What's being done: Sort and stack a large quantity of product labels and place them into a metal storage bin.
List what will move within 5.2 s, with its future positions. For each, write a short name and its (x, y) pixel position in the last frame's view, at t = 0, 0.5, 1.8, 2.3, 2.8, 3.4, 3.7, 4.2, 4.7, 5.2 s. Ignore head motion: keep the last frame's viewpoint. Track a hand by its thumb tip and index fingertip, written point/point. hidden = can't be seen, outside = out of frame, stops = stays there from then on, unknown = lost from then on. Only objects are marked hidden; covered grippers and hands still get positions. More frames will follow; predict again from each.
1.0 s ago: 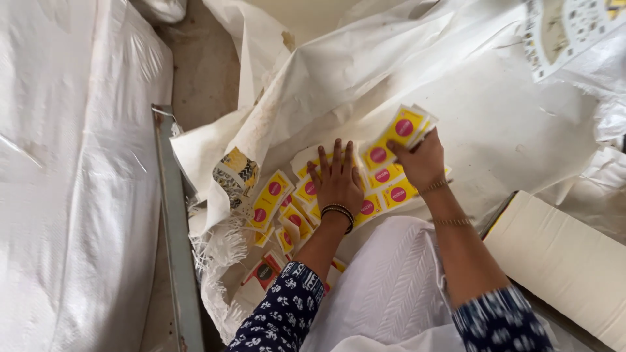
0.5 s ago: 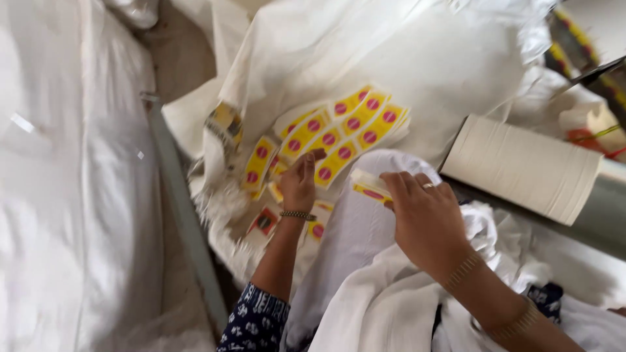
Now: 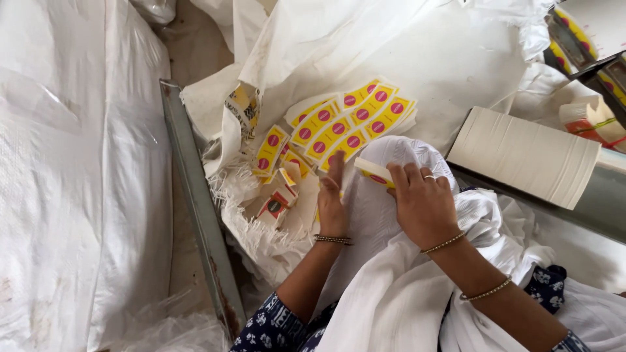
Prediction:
stack of yellow and pink labels: (376, 172) (380, 178) (384, 172) (436, 160) (624, 189) (622, 188) (610, 185) hidden hidden hidden
stack of yellow and pink labels: (385, 116) (385, 116) (385, 116) (385, 116) (385, 116) (385, 116) (385, 116) (385, 116) (373, 123) (377, 110)
left hand: (336, 181)/(348, 154) (357, 162)/(356, 136) (349, 163)/(357, 144) (419, 155)/(424, 146) (589, 191)/(595, 170) (613, 216)/outside (606, 227)/outside (412, 109)/(404, 97) (365, 113)/(356, 100) (366, 103)/(362, 88)
right hand: (391, 189)/(393, 167) (396, 193)/(397, 174) (402, 188)/(408, 169) (462, 186)/(467, 167) outside outside/(625, 176) (621, 179)/(608, 177) (588, 142)/(583, 137) (384, 125)/(388, 128) (383, 102)/(383, 93)

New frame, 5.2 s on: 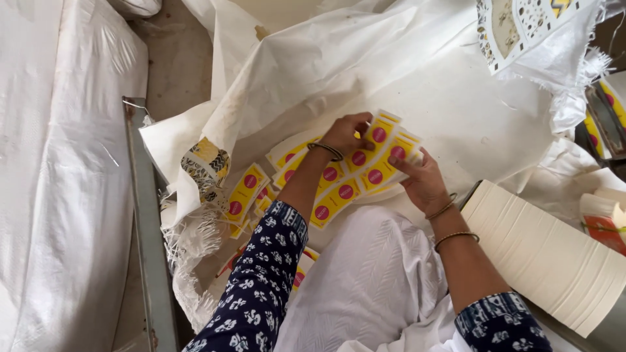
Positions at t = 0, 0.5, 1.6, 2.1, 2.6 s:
stack of yellow and pink labels: (385, 159) (385, 170) (323, 185) (321, 191) (431, 187)
left hand: (373, 147)/(371, 128) (328, 174)/(323, 153) (331, 176)/(315, 145) (337, 183)/(311, 141) (328, 172)/(320, 143)
right hand: (394, 159)/(396, 144) (403, 174)/(401, 157) (343, 191)/(332, 160) (338, 197)/(320, 175) (430, 198)/(441, 165)

